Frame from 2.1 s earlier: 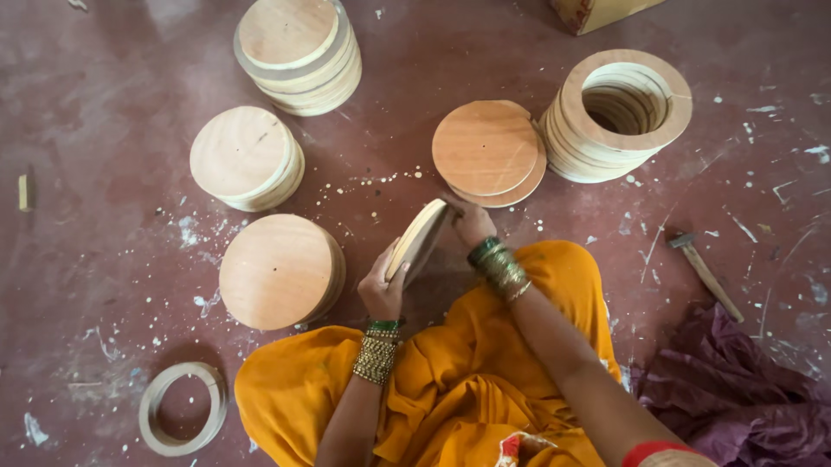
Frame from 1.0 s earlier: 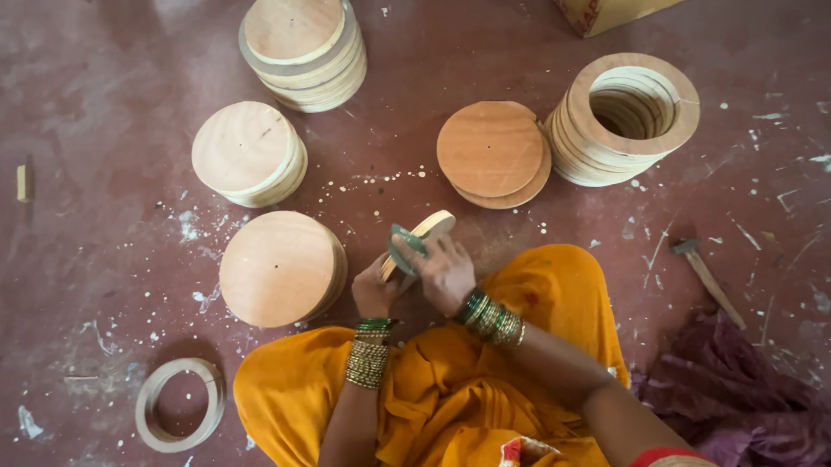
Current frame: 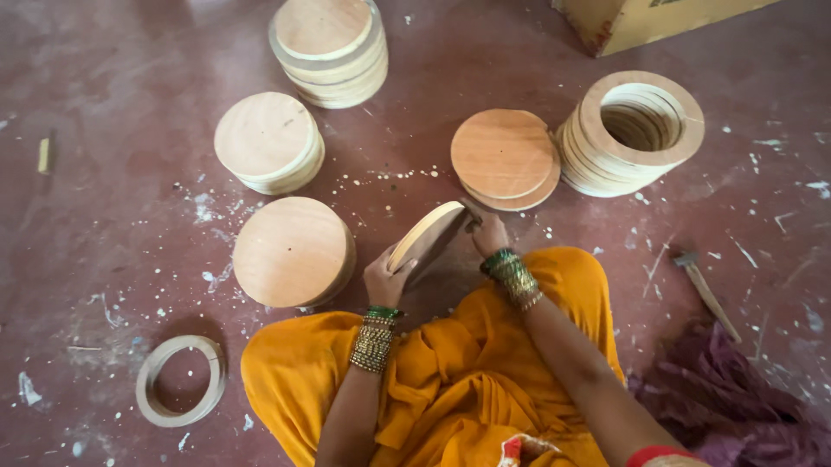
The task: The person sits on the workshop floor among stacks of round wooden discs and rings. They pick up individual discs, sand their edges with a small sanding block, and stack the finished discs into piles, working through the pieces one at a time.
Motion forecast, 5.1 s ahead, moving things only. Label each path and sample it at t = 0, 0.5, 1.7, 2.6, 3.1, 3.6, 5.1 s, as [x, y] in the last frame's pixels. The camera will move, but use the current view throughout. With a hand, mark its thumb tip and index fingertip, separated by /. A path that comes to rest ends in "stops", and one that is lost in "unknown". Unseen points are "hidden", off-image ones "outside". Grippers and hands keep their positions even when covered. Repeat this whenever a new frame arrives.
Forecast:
green sanding block: [470, 214] [469, 221] [412, 254] [418, 241] [418, 251] [420, 248] [450, 210]
wooden disc with printed lettering: [428, 241] [432, 246] [396, 241] [401, 243] [405, 238] [401, 239] [416, 243]
left hand: [416, 258]/[400, 240] [417, 255]/[404, 236] [386, 238]/[377, 225] [398, 249]/[386, 225] [401, 243]/[391, 225] [397, 238]/[388, 223] [403, 248]/[390, 224]
right hand: [474, 222]/[461, 193] [472, 221]/[457, 203] [426, 271]/[415, 236] [430, 269]/[424, 233] [432, 266]/[426, 233] [432, 269]/[423, 238] [457, 220]/[449, 190]

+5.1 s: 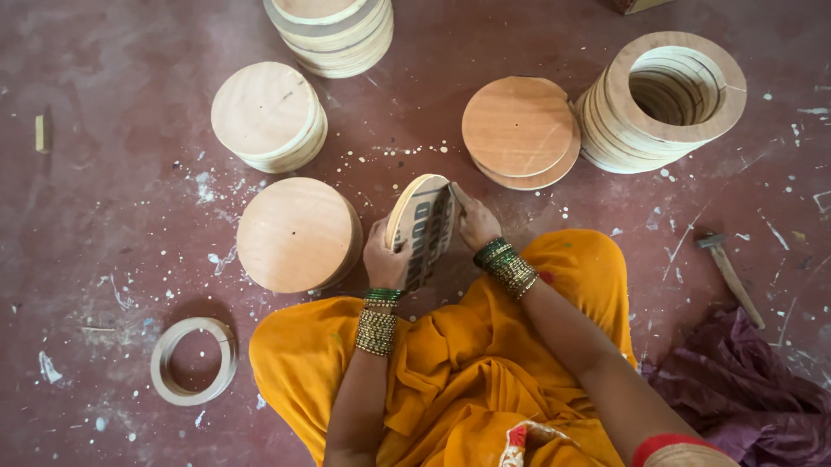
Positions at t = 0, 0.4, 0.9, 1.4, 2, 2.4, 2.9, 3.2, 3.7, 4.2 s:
green sanding block: [457, 197] [446, 186] [480, 188] [472, 188] stops
wooden disc with printed lettering: [421, 232] [426, 230] [364, 212] [273, 233] [282, 233] [284, 233] [286, 232] [286, 234] [277, 224] [277, 224]
left hand: [407, 241]/[393, 215] [416, 242]/[405, 212] [332, 210]/[318, 202] [209, 231]/[203, 219] [224, 227]/[228, 226] [240, 245]/[233, 242] [242, 250]/[233, 239] [254, 234]/[240, 218] [392, 250]/[395, 223] [376, 224]/[371, 197]

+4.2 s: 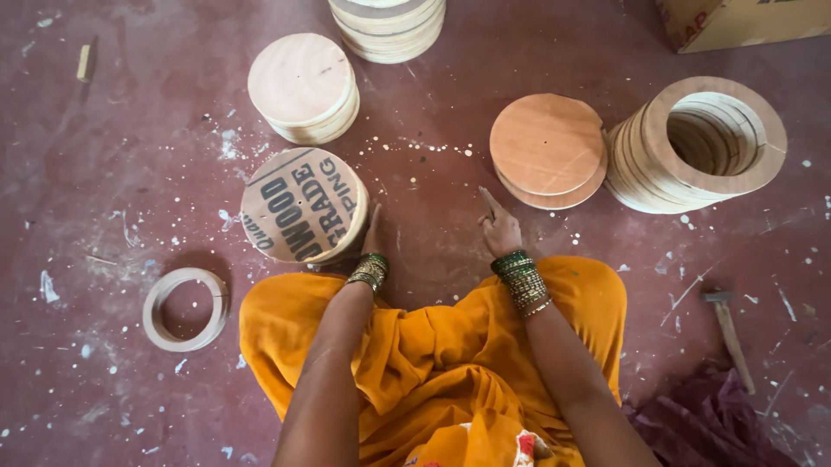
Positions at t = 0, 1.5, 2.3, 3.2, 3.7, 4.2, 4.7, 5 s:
green sanding block: [487, 202] [587, 176] [453, 204] [469, 196] [471, 204] [494, 202] [489, 201] [480, 194]
plain wooden disc: [547, 143] [520, 148] [448, 217] [441, 234] [448, 236] [460, 237] [457, 233] [451, 233]
left hand: [388, 217]/[388, 190] [488, 154]/[473, 143] [425, 228]/[424, 208] [427, 237]/[419, 217] [432, 242]/[425, 221] [442, 250]/[443, 226] [445, 247]/[446, 222] [441, 243]/[440, 218]
right hand: [485, 216]/[482, 180] [579, 186]/[586, 160] [464, 224]/[453, 189] [474, 216]/[466, 186] [482, 216]/[471, 190] [497, 214]/[483, 187] [490, 214]/[478, 185] [472, 215]/[474, 188]

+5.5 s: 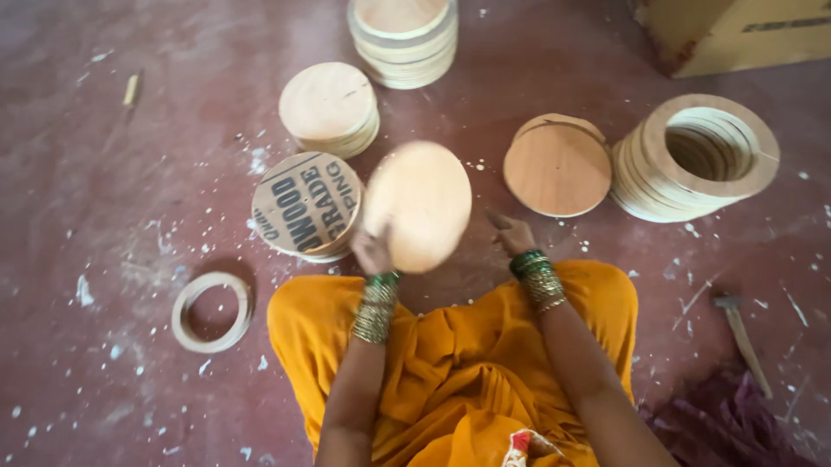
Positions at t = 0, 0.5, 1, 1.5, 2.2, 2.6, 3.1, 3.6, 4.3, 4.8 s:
green sanding block: [496, 219] [494, 214] [497, 215] [497, 214] [495, 214] [498, 217] [522, 182] [520, 170] [486, 196] [448, 208]
plain wooden disc: [417, 206] [291, 207] [301, 203] [306, 200] stops
plain wooden disc: [557, 169] [557, 169] [557, 169] [557, 169] [557, 169] [557, 169] [557, 169] [563, 164] [469, 242] [468, 227]
left hand: [385, 216]/[364, 199] [253, 218]/[223, 211] [263, 211]/[239, 216] [267, 215]/[245, 211] [263, 219]/[251, 206] [255, 215]/[247, 204] [254, 215]/[249, 205] [273, 211]/[229, 212] [451, 241]/[442, 217] [452, 237]/[447, 223]
right hand: [490, 233]/[483, 206] [495, 225]/[485, 201] [493, 222]/[485, 199] [498, 225]/[487, 201] [495, 226]/[482, 199] [496, 226]/[485, 199] [518, 198]/[534, 157] [533, 188]/[533, 150] [489, 211]/[480, 179] [462, 222]/[441, 192]

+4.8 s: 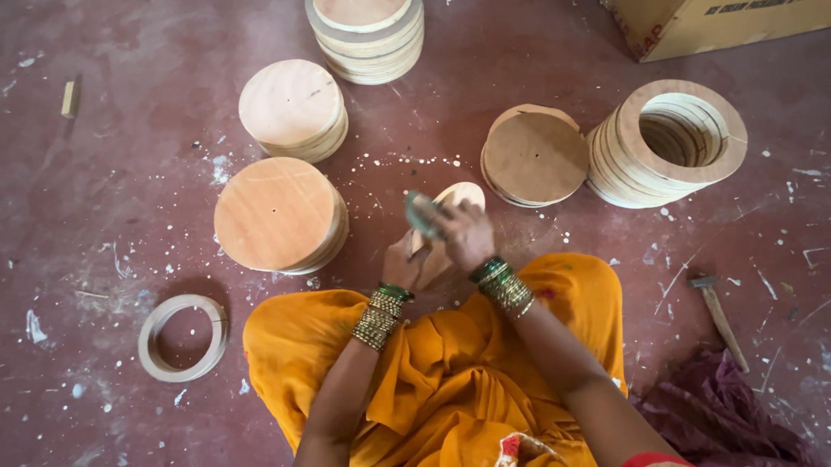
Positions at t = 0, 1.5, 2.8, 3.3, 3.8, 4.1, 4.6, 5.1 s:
green sanding block: [423, 214] [474, 190] [419, 216] [480, 192] [435, 205] [463, 195] [451, 207] [466, 196]
plain wooden disc: [445, 231] [438, 228] [430, 220] [437, 222] [440, 227] [442, 232] [440, 225] [448, 226]
left hand: [431, 243]/[424, 228] [424, 246]/[417, 221] [417, 240]/[409, 226] [422, 240]/[414, 221] [428, 241]/[422, 220] [435, 243]/[430, 220] [431, 239]/[425, 218] [442, 237]/[441, 213]
right hand: [439, 227]/[416, 199] [460, 208]/[461, 178] [426, 233]/[415, 200] [474, 205]/[467, 183] [444, 226]/[427, 191] [480, 213]/[460, 181] [471, 227]/[452, 196] [484, 221]/[467, 191]

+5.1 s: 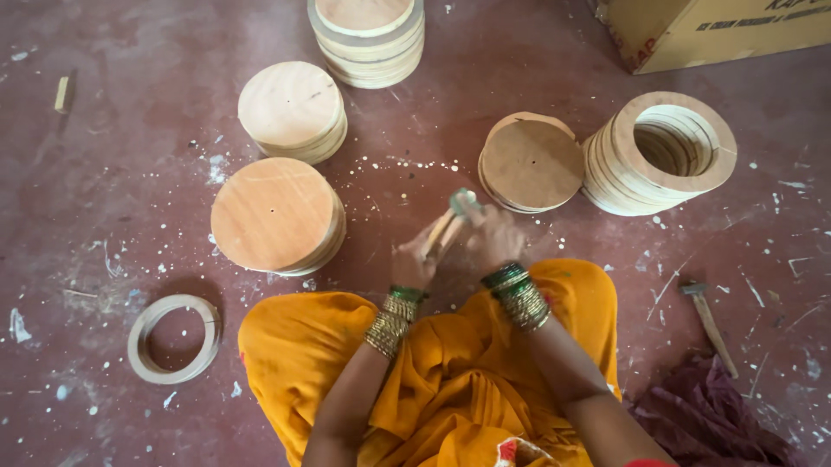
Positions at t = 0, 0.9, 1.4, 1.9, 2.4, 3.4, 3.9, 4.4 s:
green sanding block: [464, 204] [426, 229] [471, 196] [504, 198] [491, 199] [489, 200] [485, 205] [474, 212]
plain wooden disc: [444, 232] [450, 219] [443, 231] [424, 207] [249, 201] [272, 207] stops
left hand: [438, 244]/[438, 219] [432, 248]/[427, 238] [434, 248]/[432, 227] [411, 231]/[401, 210] [272, 198]/[281, 177] [329, 215]/[313, 191] [244, 171]/[206, 168] [236, 179]/[221, 178]
right hand: [481, 229]/[464, 198] [447, 245]/[434, 218] [479, 217]/[468, 189] [503, 203]/[502, 194] [493, 205]/[486, 183] [493, 207]/[486, 184] [489, 210]/[479, 191] [479, 219]/[468, 199]

